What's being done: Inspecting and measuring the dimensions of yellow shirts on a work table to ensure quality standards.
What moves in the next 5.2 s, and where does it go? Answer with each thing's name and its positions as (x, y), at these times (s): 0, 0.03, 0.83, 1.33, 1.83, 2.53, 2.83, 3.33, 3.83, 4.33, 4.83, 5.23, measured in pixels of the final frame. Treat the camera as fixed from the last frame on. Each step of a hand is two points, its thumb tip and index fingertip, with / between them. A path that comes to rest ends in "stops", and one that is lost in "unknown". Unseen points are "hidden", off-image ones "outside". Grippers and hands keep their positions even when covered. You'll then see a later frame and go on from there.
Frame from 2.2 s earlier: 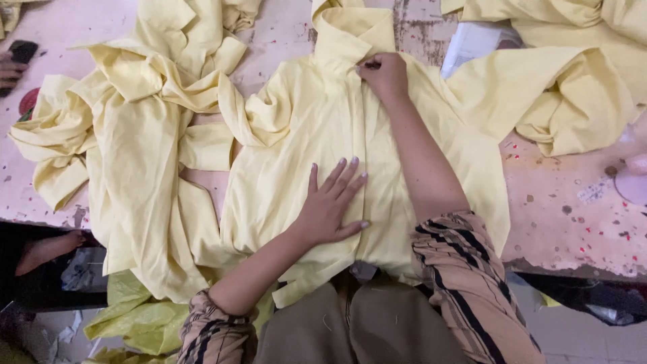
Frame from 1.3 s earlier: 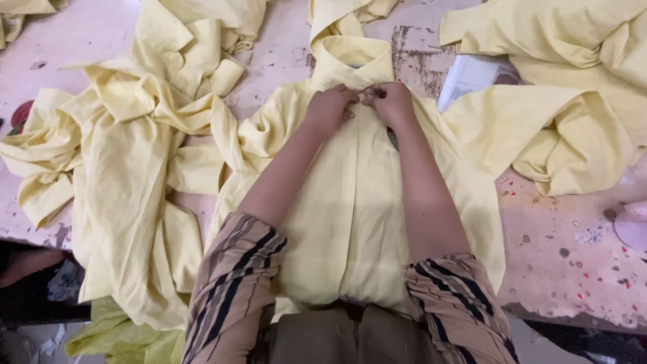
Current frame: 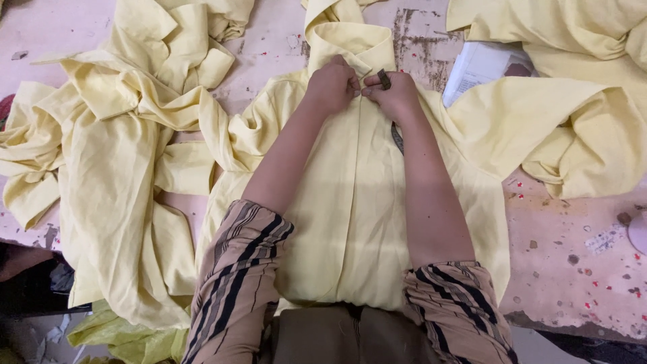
yellow collared shirt: (355, 192) (355, 192) (354, 190) (354, 199) (347, 204) (349, 207) (337, 213) (334, 220) (336, 216) (336, 219) (333, 214) (332, 210)
red, green and white measuring tape: (396, 139) (396, 137) hidden hidden (421, 194) hidden hidden hidden hidden (298, 271) (306, 248) (294, 245)
left hand: (348, 88)/(355, 91) (348, 88)/(356, 91) (346, 83)/(353, 87) (362, 164)/(356, 129) (360, 166)/(355, 129) (285, 162)/(280, 161) (217, 188)/(209, 185) (201, 188)/(195, 180) (206, 182)/(199, 178) (201, 187)/(196, 179) (197, 183)/(199, 178) (197, 184)/(193, 180)
right hand: (364, 92)/(364, 83) (365, 92)/(364, 83) (358, 102)/(367, 96) (358, 108)/(363, 102) (376, 98)/(364, 88) (357, 132)/(348, 112) (350, 140)/(343, 118) (348, 144)/(339, 122) (347, 143)/(344, 120) (191, 208)/(188, 201) (214, 188)/(218, 181) (197, 180)/(200, 181)

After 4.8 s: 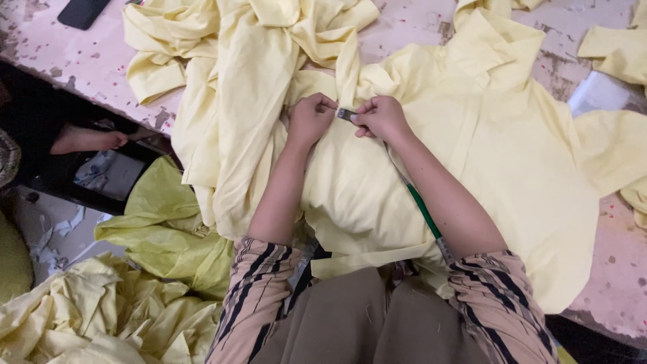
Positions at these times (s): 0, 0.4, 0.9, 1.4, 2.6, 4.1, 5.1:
yellow collared shirt: (455, 177) (460, 172) (456, 172) (440, 173) (459, 183) (463, 179) (451, 185)
red, green and white measuring tape: (418, 200) (413, 192) (411, 194) (458, 152) (477, 160) (479, 117) (511, 185)
left hand: (332, 112)/(335, 107) (338, 111)/(336, 106) (338, 109)/(338, 103) (340, 114)/(337, 107) (345, 114)/(344, 110) (464, 218)/(439, 208) (468, 169)/(477, 138)
right hand: (356, 119)/(358, 115) (354, 104)/(351, 107) (354, 121)/(347, 114) (517, 165)/(520, 138) (623, 215)/(639, 198) (466, 129)/(482, 136) (488, 128)/(479, 135)

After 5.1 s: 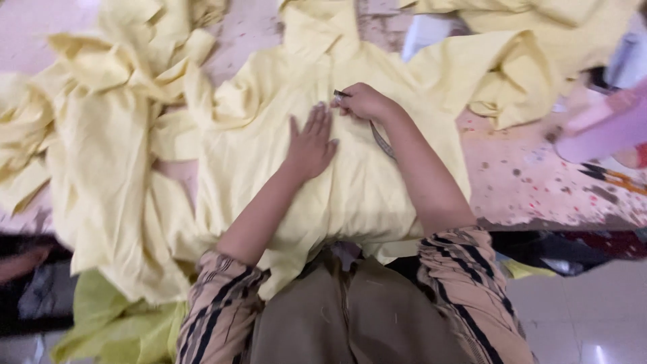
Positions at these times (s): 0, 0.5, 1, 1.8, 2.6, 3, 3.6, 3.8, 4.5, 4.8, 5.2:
yellow collared shirt: (332, 162) (333, 166) (333, 162) (324, 156) (319, 160) (326, 159) (323, 157) (329, 156) (326, 153) stops
red, green and white measuring tape: (380, 140) (470, 114) (477, 111) (455, 195) hidden hidden (359, 173) (290, 189) (283, 185) (286, 182) (289, 183)
left hand: (334, 142)/(331, 113) (336, 145)/(338, 116) (336, 145)/(334, 114) (338, 142)/(329, 110) (212, 129)/(202, 135) (204, 137)/(192, 133) (195, 138)/(187, 131) (191, 139)/(187, 134) (189, 140)/(190, 132) stops
right hand: (337, 101)/(336, 109) (451, 126)/(458, 131) (455, 121)/(465, 120) (406, 103)/(408, 105) (315, 134)/(322, 128) (318, 134)/(326, 127) (270, 114)/(277, 115) (194, 140)/(193, 133) (207, 139)/(209, 134) (200, 118)/(206, 127) (217, 136)/(215, 130)

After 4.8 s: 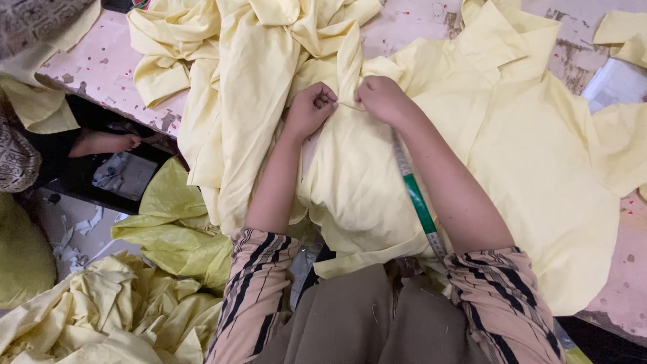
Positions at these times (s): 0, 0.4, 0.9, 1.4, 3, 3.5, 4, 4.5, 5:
yellow collared shirt: (467, 174) (464, 171) (459, 172) (439, 176) (461, 174) (395, 189) (292, 46) (257, 96) (257, 96)
red, green and white measuring tape: (411, 186) (406, 186) (438, 177) (477, 151) (579, 181) (499, 228) (620, 246) (610, 245) (599, 244)
yellow collared shirt: (624, 37) (624, 37) (624, 37) (624, 37) (624, 37) (624, 37) (624, 37) outside (478, 116)
left hand: (333, 107)/(335, 100) (330, 106)/(334, 101) (338, 107)/(336, 99) (340, 106)/(342, 101) (438, 124)/(432, 94) (333, 111)/(332, 95) outside (360, 152)/(380, 121) (452, 125)/(443, 73)
right hand: (358, 90)/(356, 100) (358, 112)/(359, 105) (402, 131)/(404, 118) outside (599, 86)/(620, 87) (455, 170)/(429, 167) outside outside (502, 230)/(482, 235)

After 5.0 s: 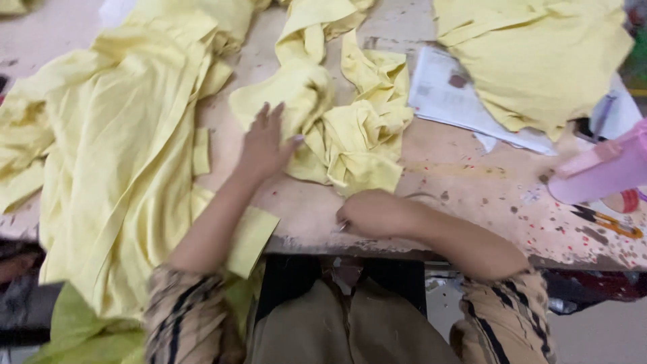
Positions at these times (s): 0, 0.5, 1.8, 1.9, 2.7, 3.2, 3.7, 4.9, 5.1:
red, green and white measuring tape: (425, 196) (447, 203) (448, 249) (444, 240) (431, 229) (422, 222) (433, 229) (512, 236) (474, 251)
yellow collared shirt: (339, 126) (319, 105) (342, 178) (347, 175) (348, 134) (339, 218) (298, 173) (331, 167) (321, 196)
left hand: (303, 141)/(281, 104) (220, 100)/(214, 87) (290, 165)/(276, 121) (290, 146)/(287, 117) (315, 158)/(283, 138) (288, 214)/(297, 213) (168, 115)/(175, 81) (214, 77)/(194, 46) (320, 152)/(319, 122)
right hand: (358, 212)/(351, 222) (451, 101)/(451, 77) (393, 204)/(403, 169) (391, 190)/(398, 169) (365, 195)/(367, 192) (355, 145)/(343, 108) (394, 132)/(425, 150) (514, 74)/(556, 42) (410, 162)/(423, 148)

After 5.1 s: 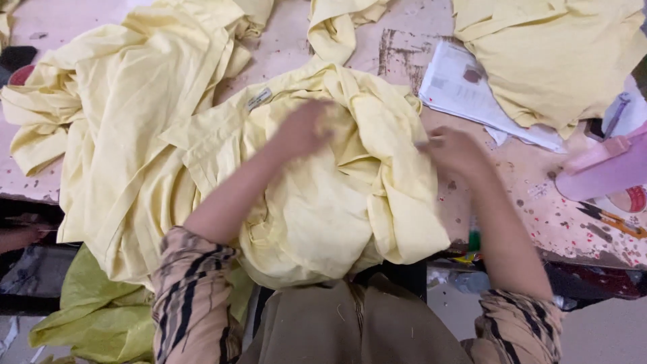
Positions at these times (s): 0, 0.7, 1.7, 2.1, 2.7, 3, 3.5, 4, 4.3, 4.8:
red, green and white measuring tape: (473, 236) hidden (458, 202) hidden hidden hidden (484, 200) (526, 187) (523, 181) (476, 165)
yellow collared shirt: (329, 177) (325, 166) (349, 169) (356, 173) (330, 187) (341, 176) (378, 180) (384, 145) (376, 120) (382, 164)
left hand: (330, 133)/(331, 104) (311, 101)/(307, 103) (299, 80)/(296, 60) (320, 135)/(323, 127) (252, 150)/(237, 141) (252, 112)/(245, 85) (340, 128)/(310, 84) (255, 9)/(256, 12) outside (405, 138)/(379, 141)

